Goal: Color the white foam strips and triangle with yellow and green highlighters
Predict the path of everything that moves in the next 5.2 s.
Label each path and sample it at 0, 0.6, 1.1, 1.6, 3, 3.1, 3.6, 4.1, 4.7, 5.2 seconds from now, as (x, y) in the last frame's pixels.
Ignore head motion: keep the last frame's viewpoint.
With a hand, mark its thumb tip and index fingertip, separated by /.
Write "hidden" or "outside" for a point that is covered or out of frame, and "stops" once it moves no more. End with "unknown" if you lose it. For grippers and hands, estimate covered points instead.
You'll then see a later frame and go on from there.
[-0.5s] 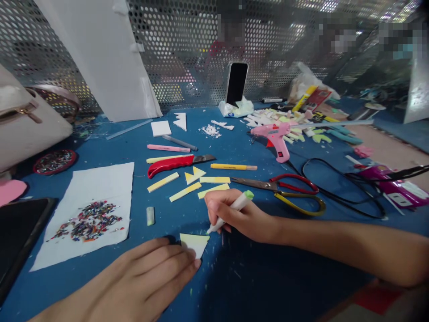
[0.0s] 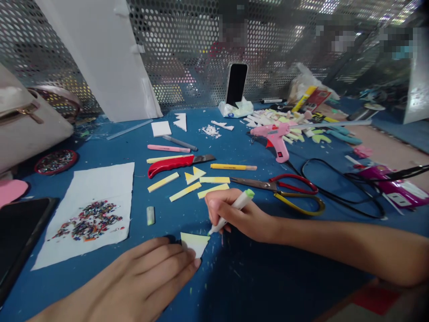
white highlighter with green end: (231, 211) (231, 214) (231, 216) (230, 216) (231, 224) (229, 216) (228, 217) (228, 219) (229, 228) (228, 231)
left hand: (181, 318)/(200, 269) (180, 315)/(202, 266) (180, 307)/(200, 267) (182, 315)/(201, 268) (177, 291)/(202, 267) (177, 290)/(202, 267) (177, 292)/(201, 267) (173, 287)/(200, 268) (173, 289)/(201, 268) (176, 292)/(201, 268)
right hand: (208, 204)/(220, 230) (207, 210)/(220, 232) (207, 215)/(222, 234) (207, 215)/(220, 234) (205, 222)/(221, 236) (204, 220)/(221, 236) (204, 220)/(219, 234) (204, 224)/(218, 235) (202, 230)/(215, 238) (201, 234)/(214, 240)

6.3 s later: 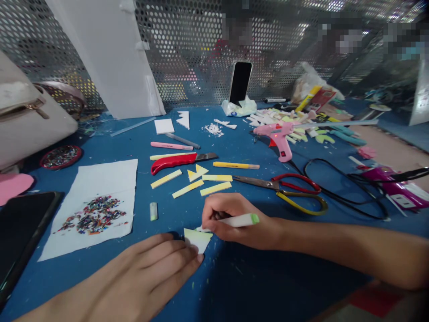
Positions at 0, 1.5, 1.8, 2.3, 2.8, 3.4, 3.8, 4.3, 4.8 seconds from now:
white highlighter with green end: (227, 224) (228, 221) (231, 219) (232, 218) (231, 217) (233, 219) (234, 218) stops
right hand: (203, 229)/(209, 231) (206, 220)/(217, 233) (208, 213)/(219, 234) (208, 212)/(219, 233) (209, 212)/(219, 234) (211, 215)/(223, 234) (212, 211)/(223, 233) (213, 210)/(222, 232) (211, 214)/(216, 223)

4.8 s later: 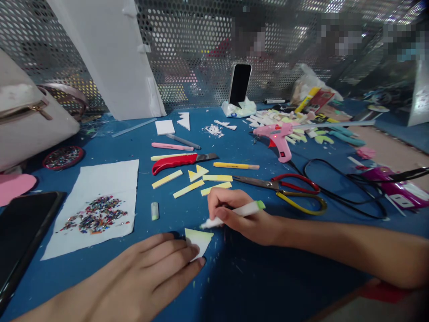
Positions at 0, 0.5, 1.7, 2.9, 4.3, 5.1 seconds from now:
white highlighter with green end: (233, 215) (233, 214) (238, 228) (233, 223) (235, 220) (236, 219)
white foam triangle with green edge: (199, 241) (209, 247) stops
left hand: (180, 279)/(205, 263) (178, 302)/(203, 270) (179, 281)/(204, 263) (178, 276)/(205, 260) (179, 275)/(205, 259) (176, 276)/(204, 261)
right hand: (212, 213)/(216, 222) (212, 211)/(211, 219) (212, 226)/(232, 233) (208, 222)/(224, 236) (211, 221)/(225, 237) (211, 217)/(227, 235)

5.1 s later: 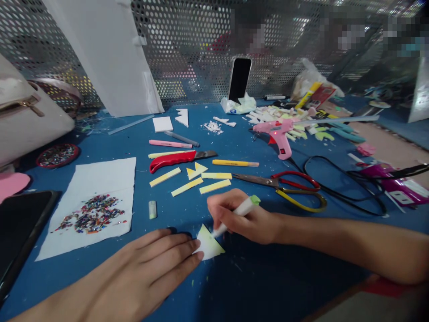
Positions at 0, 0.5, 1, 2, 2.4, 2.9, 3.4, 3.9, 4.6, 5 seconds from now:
white highlighter with green end: (235, 217) (237, 220) (233, 213) (219, 222) (223, 213) (228, 224) (234, 231) (237, 227) stops
left hand: (174, 276)/(203, 260) (176, 275)/(204, 259) (172, 273)/(202, 260) (176, 277)/(201, 270) (168, 278)/(195, 263) (176, 277)/(194, 258) (180, 275)/(199, 256) (183, 274)/(200, 258) (181, 296)/(191, 266) (181, 296)/(194, 263)
right hand: (210, 216)/(226, 234) (210, 219)/(228, 237) (211, 215)/(207, 220) (206, 231)/(189, 223) (213, 226)/(192, 209) (212, 231)/(201, 240) (215, 237)/(208, 233) (217, 223)/(229, 234) (217, 220)/(231, 230) (217, 221)/(229, 231)

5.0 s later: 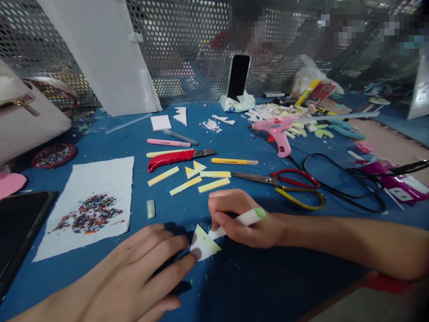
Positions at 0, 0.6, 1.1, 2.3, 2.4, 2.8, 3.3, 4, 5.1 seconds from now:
left hand: (179, 296)/(192, 262) (176, 288)/(192, 255) (177, 287)/(184, 265) (178, 291)/(182, 270) (179, 287)/(190, 256) (179, 283)/(197, 248) (187, 299)/(199, 251) (184, 310)/(200, 264) (177, 272)/(193, 248)

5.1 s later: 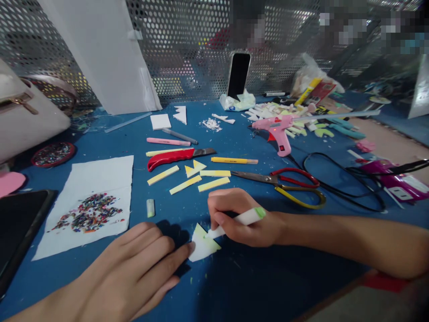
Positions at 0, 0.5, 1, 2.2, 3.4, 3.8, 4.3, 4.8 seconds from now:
white highlighter with green end: (235, 224) (234, 224) (235, 224) (235, 224) (230, 211) (226, 216) (228, 218) (231, 221)
left hand: (177, 271)/(193, 247) (174, 268)/(179, 257) (181, 278)/(196, 249) (155, 236)/(168, 247) (175, 278)/(196, 267) stops
right hand: (215, 220)/(224, 230) (214, 219)/(224, 230) (214, 219)/(224, 230) (214, 219)/(224, 230) (210, 208)/(214, 223) (205, 216)/(211, 225) (207, 216)/(218, 230) (208, 217)/(220, 236)

